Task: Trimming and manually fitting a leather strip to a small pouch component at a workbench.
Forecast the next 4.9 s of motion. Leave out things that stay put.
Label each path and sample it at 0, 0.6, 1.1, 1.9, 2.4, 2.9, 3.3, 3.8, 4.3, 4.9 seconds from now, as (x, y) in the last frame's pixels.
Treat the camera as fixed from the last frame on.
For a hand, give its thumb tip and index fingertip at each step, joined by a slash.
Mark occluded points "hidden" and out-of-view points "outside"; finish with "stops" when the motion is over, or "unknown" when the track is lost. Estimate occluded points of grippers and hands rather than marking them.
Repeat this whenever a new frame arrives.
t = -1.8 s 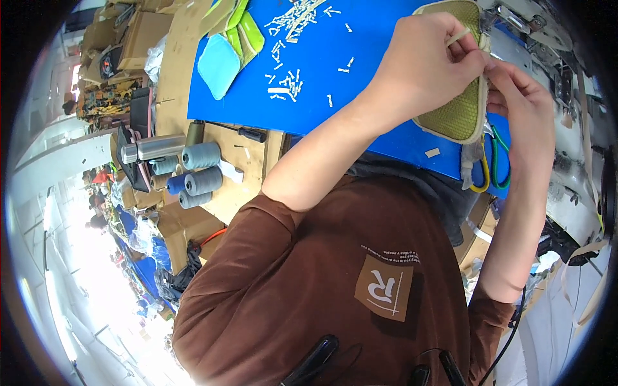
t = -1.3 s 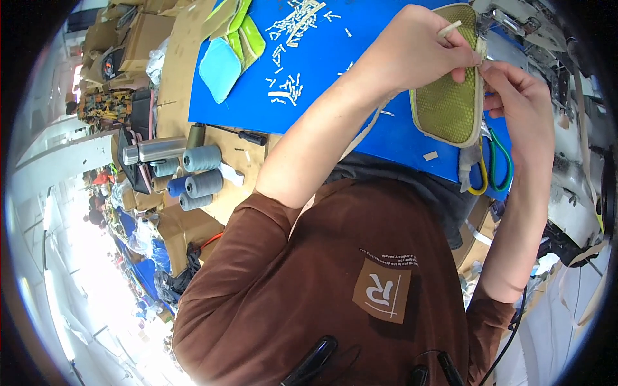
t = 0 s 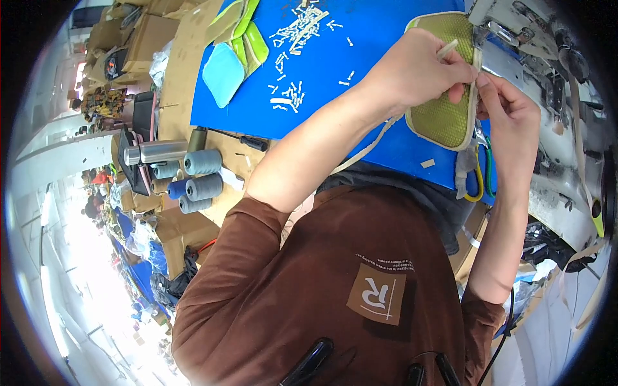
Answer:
green mesh pouch panel with blue lining: (446, 106) (449, 105) (454, 108) (462, 51) (451, 43) (409, 60) (364, 65) (377, 129) (370, 139) outside
long beige trim strip: (369, 147) (346, 147) (338, 156) (442, 69) (390, 66) (334, 69) (293, 75) (262, 96) (322, 92) (419, 100)
scissors with green and yellow handles: (475, 164) (475, 164) (475, 164) (475, 164) (466, 144) (452, 137) (458, 126) hidden hidden (472, 129)
left hand: (478, 78)/(457, 95) (459, 74)/(473, 67) (455, 78)/(473, 67) (464, 79)/(458, 49) (472, 101)/(466, 52) (377, 95)/(380, 62) (311, 67)/(309, 53) (281, 79)/(299, 98) (257, 89)/(287, 102) outside/(411, 25)
right hand: (479, 78)/(470, 75) (478, 74)/(470, 77) (473, 85)/(464, 91) (475, 135)/(475, 125) (475, 165)/(487, 143) (438, 158)/(468, 141) (465, 153)/(480, 137) (455, 84)/(450, 88) (470, 86)/(459, 116) (391, 128)/(396, 95)

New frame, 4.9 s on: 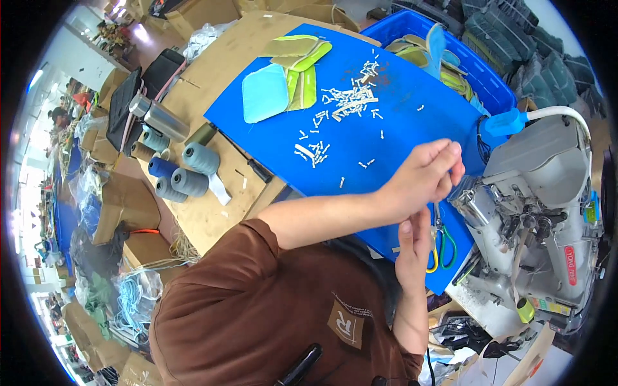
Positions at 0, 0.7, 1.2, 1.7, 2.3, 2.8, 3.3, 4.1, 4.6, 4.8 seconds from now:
long beige trim strip: (436, 212) (414, 192) (401, 192) (422, 179) (374, 155) (387, 172) (396, 188) (416, 191) (404, 180) (425, 209)
left hand: (454, 139)/(455, 168) (418, 175)/(420, 181) (400, 127)/(401, 149) (371, 250)/(380, 227) (361, 156)/(374, 173) (386, 201)/(389, 209) (400, 114)/(405, 122) (420, 156)/(420, 172) (402, 106)/(409, 126) (434, 172)/(431, 191)
right hand: (404, 219)/(412, 197) (410, 225)/(399, 226) (402, 234)/(395, 230) (412, 219)/(399, 217) (371, 212)/(341, 216) (376, 217)/(362, 227) (390, 256)/(378, 264) (414, 205)/(402, 214) (413, 254)/(403, 262) (415, 238)/(434, 211)

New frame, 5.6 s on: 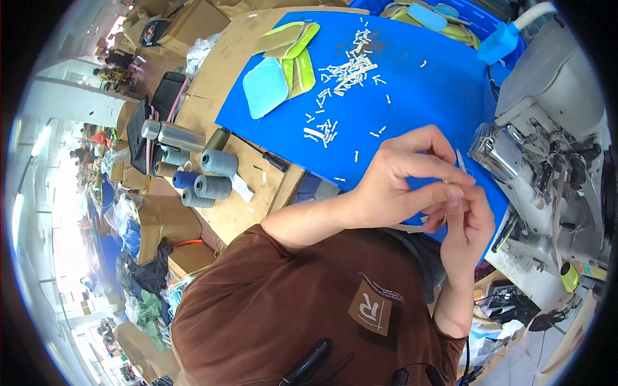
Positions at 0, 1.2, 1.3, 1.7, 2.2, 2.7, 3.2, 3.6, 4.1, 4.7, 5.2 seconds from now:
green mesh pouch panel with blue lining: (266, 87) (288, 81) (326, 94) (378, 164) (411, 191) (443, 188) (403, 162) (408, 168) (425, 198) (414, 173) (443, 158)
long beige trim strip: (448, 182) (389, 233) (391, 228) (413, 226) (417, 235) (418, 234) (428, 245) (431, 248) (413, 246) (423, 244) (434, 213)
left hand: (452, 194)/(464, 180) (268, 82)/(271, 67) (291, 94)/(297, 74) (372, 147)/(393, 117) (409, 172)/(425, 166) (398, 203)/(420, 194) (395, 218)/(411, 219) (397, 217)/(415, 218) (435, 181)/(437, 174) (453, 159)/(458, 156) (489, 125)/(494, 109)
right hand: (447, 193)/(441, 186) (424, 194)/(417, 197) (428, 194)/(422, 197) (434, 203)/(436, 199) (444, 208)/(447, 205) (443, 215)/(455, 214) (450, 236)/(453, 229) (449, 238)/(455, 227) (451, 202)/(463, 199) (457, 198)/(460, 198) (488, 163)/(479, 168)

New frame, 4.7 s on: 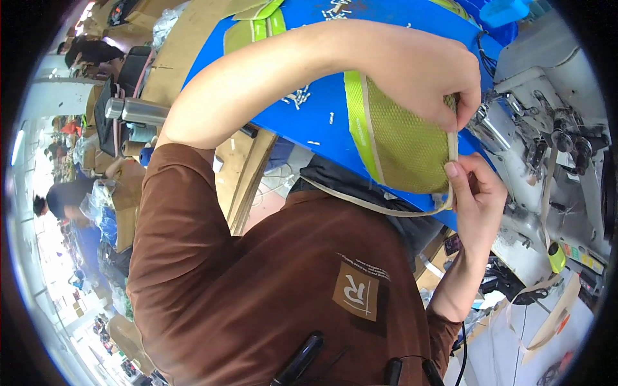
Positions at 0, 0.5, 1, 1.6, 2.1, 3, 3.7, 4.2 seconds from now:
green mesh pouch panel with blue lining: (401, 135) (430, 122) (434, 111) (451, 92) (457, 94) (469, 91) (472, 89) (466, 90)
long beige trim strip: (410, 213) (420, 180) (424, 171) (423, 180) (420, 180) (416, 154) (414, 148) (414, 159)
left hand: (446, 123)/(451, 121) (481, 93)/(488, 79) (491, 86)/(521, 70) (447, 164)/(477, 148) (455, 159)/(472, 159) (463, 125)/(475, 121) (456, 124)/(473, 123) (459, 130)/(477, 132)
right hand: (446, 165)/(450, 165) (480, 132)/(469, 136) (478, 120)/(468, 125) (483, 136)/(471, 131) (469, 135)/(463, 129) (453, 119)/(445, 115) (450, 119)/(441, 118) (473, 123)/(460, 119)

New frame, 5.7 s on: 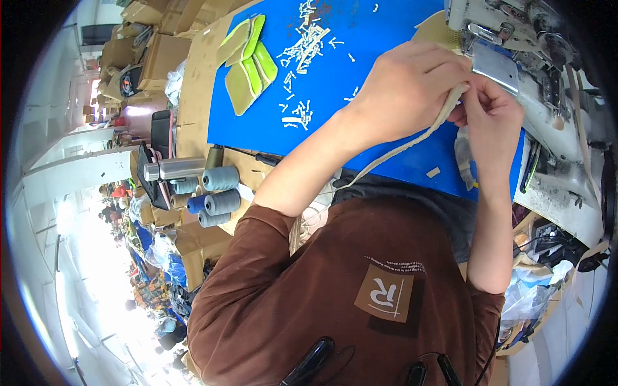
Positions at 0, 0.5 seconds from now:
left hand: (458, 88)/(467, 75) (444, 88)/(461, 80)
right hand: (461, 81)/(453, 81) (438, 87)/(440, 86)

